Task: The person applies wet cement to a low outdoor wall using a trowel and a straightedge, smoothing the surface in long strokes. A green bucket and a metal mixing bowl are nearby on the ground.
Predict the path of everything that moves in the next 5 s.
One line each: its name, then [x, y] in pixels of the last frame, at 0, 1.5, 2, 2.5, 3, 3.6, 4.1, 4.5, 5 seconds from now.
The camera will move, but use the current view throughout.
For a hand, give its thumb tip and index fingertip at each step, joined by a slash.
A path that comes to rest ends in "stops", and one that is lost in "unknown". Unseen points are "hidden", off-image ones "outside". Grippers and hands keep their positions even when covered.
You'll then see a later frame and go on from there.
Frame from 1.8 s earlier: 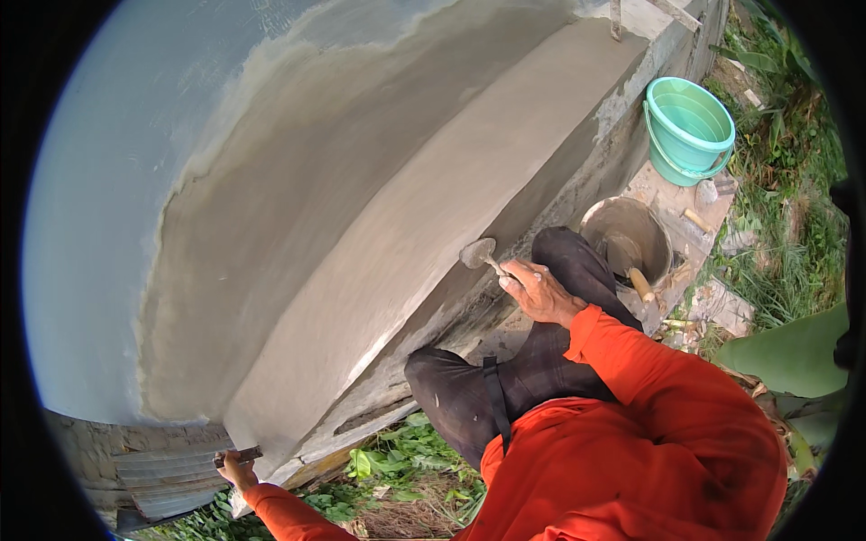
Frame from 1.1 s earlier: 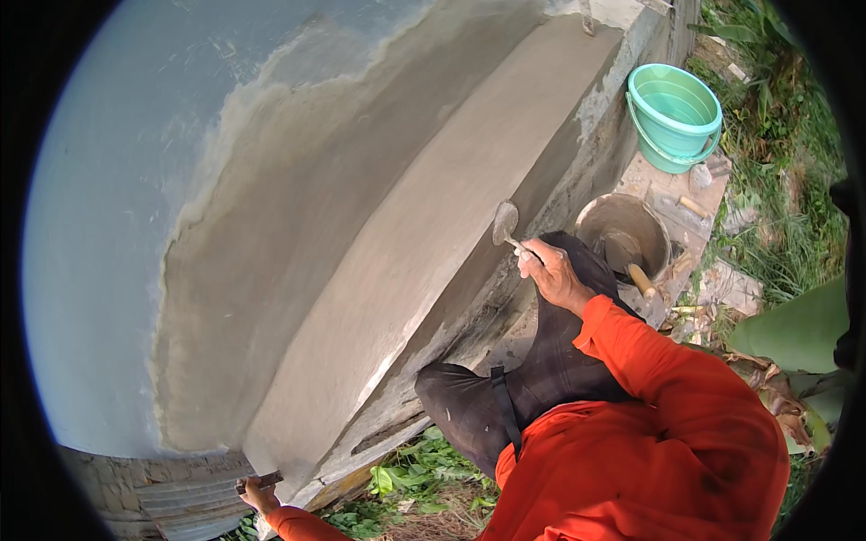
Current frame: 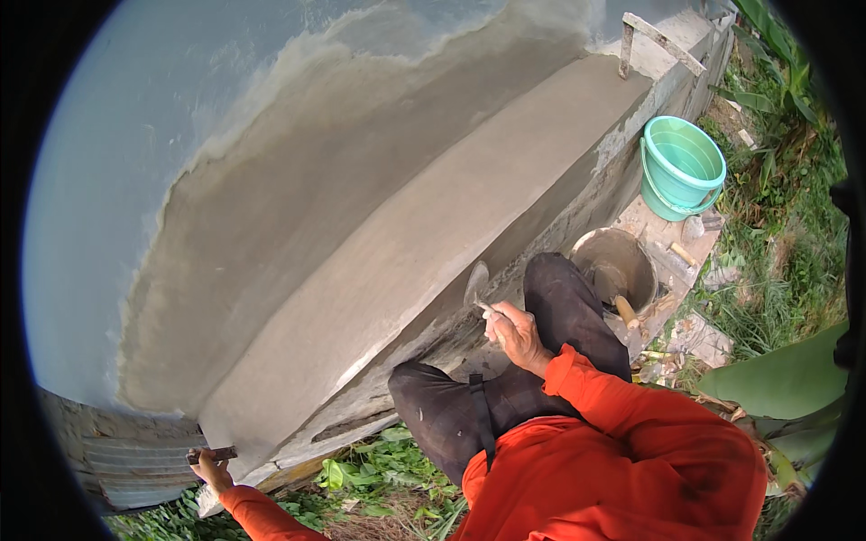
small pointed steel trowel with pale wooden handle: [476, 293] [427, 378] [343, 452] [284, 497] [274, 478] [277, 472] [276, 469] [290, 462] [302, 449]
right hand: [496, 315]/[489, 318] [455, 397]/[456, 394] [374, 474]/[373, 466] [293, 513]/[299, 509] [284, 496]/[286, 490] [291, 491]/[300, 491] [287, 485]/[298, 483] [302, 479]/[313, 477] [318, 468]/[326, 468]

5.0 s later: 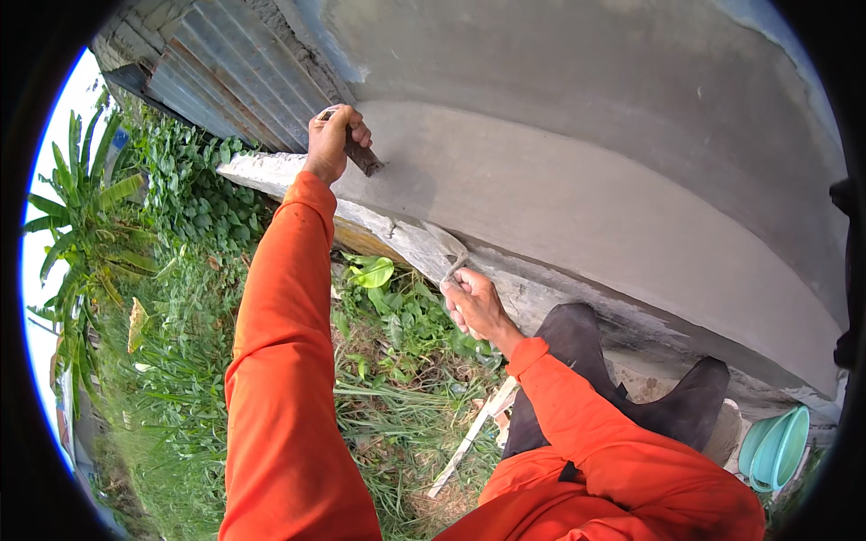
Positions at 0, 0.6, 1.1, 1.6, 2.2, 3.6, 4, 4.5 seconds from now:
small pointed steel trowel with pale wooden handle: [455, 254] [504, 271] [436, 245] [505, 271] [495, 261] [540, 282] [563, 284] [606, 317]
right hand: [445, 286]/[448, 294] [499, 306]/[499, 314] [428, 276]/[436, 286] [492, 304]/[489, 310] [484, 297]/[488, 309] [528, 318]/[526, 322] [554, 323]/[549, 326] [596, 354]/[583, 352]

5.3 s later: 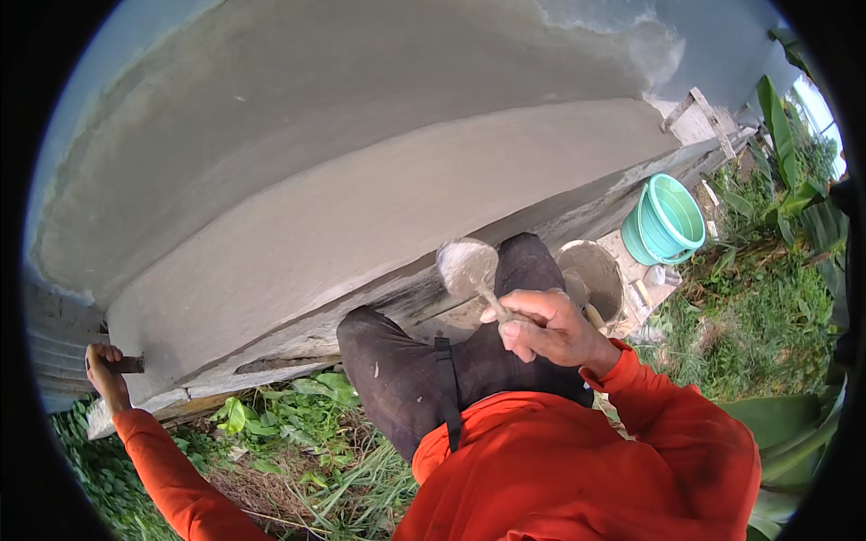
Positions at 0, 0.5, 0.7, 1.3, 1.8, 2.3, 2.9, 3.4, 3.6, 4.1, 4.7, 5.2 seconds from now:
small pointed steel trowel with pale wooden handle: [476, 277] [592, 269] [582, 254] [597, 256] [427, 278] [302, 296] [288, 301] [285, 281] [284, 306] [300, 303] [298, 269] [319, 350]
right hand: [514, 326]/[494, 315] [609, 276]/[612, 276] [594, 255]/[598, 261] [607, 280]/[607, 265] [484, 306]/[474, 285] [310, 268]/[321, 255] [298, 281]/[306, 261] [297, 263]/[312, 244] [300, 283]/[313, 262] [319, 283]/[330, 265] [331, 260]/[347, 243] [332, 372]/[326, 359]

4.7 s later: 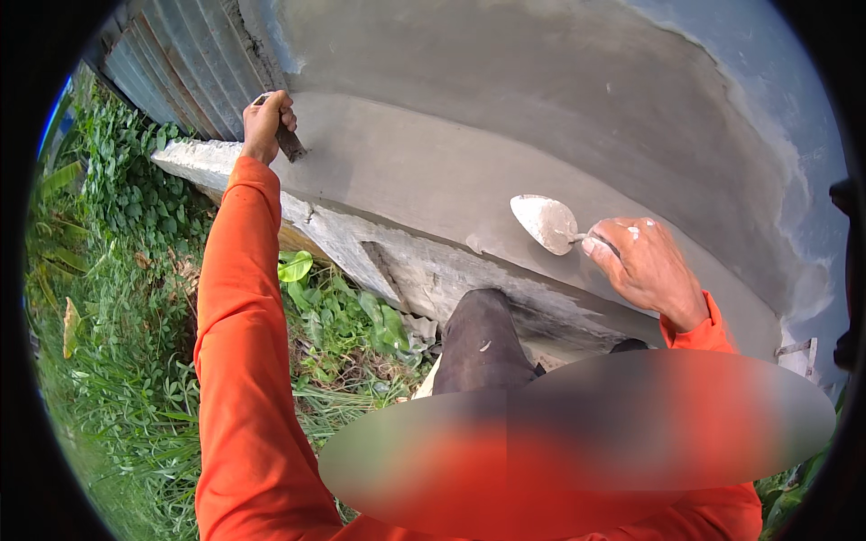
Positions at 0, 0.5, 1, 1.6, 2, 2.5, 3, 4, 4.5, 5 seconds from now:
small pointed steel trowel with pale wooden handle: [556, 231] [475, 294] [512, 294] [509, 297] [502, 290] [502, 291] [487, 288] [495, 295] [470, 287] [498, 291]
right hand: [592, 250]/[603, 250] [467, 318]/[473, 305] [502, 329]/[508, 318] [498, 332]/[506, 326] [494, 327]/[501, 320] [492, 328]/[498, 320] [480, 323]/[487, 316] [492, 329]/[496, 329] [458, 319]/[452, 335] [492, 313]/[479, 322]

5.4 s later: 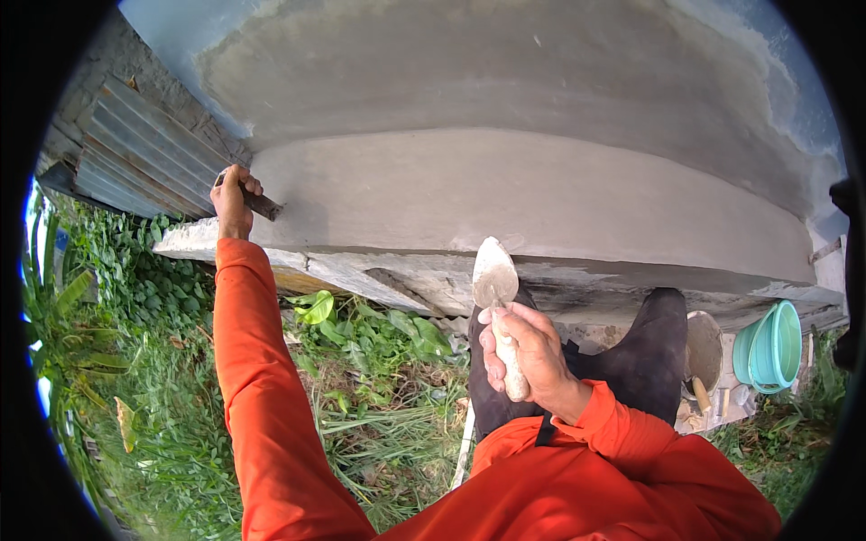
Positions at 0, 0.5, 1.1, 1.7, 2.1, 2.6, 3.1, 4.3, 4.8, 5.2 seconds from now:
small pointed steel trowel with pale wooden handle: [494, 287] [460, 277] [495, 289] [514, 282] [487, 268] [506, 274] [512, 267] [503, 272] [500, 297] [461, 278]
right hand: [500, 311]/[484, 321] [454, 302]/[448, 316] [502, 337]/[507, 331] [522, 319]/[526, 311] [500, 311]/[506, 303] [517, 312]/[525, 307] [532, 314]/[535, 307] [516, 311]/[519, 302] [515, 341]/[514, 343] [457, 312]/[464, 330]

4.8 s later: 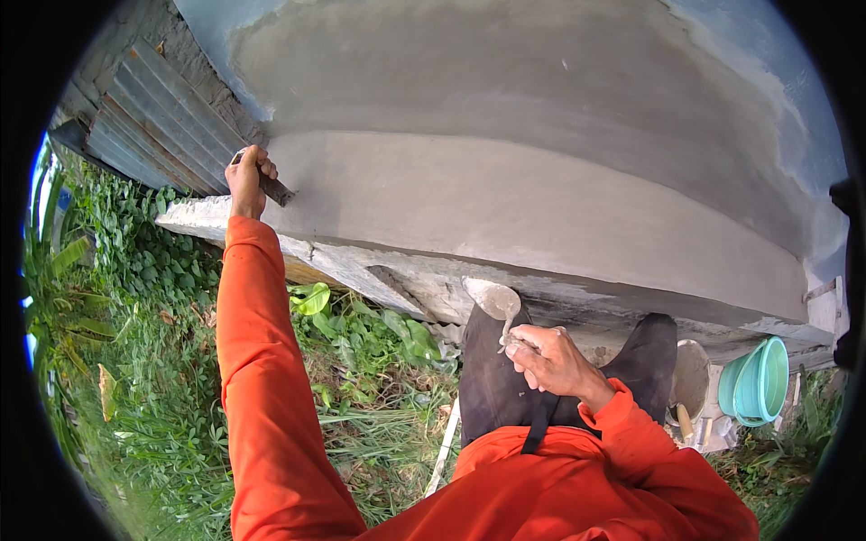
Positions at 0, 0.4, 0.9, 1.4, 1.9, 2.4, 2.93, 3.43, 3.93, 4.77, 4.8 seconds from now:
small pointed steel trowel with pale wooden handle: [501, 306] [466, 283] [572, 296] [487, 310] [554, 292] [611, 298] [640, 324] [559, 292] [694, 315] [704, 326] [705, 323]
right hand: [512, 351]/[510, 352] [459, 316]/[464, 335] [574, 324]/[559, 326] [492, 332]/[493, 307] [551, 332]/[552, 310] [611, 339]/[606, 323] [641, 369]/[631, 355] [562, 335]/[564, 343] [695, 341]/[685, 356] [694, 351]/[692, 353] [696, 349]/[695, 351]

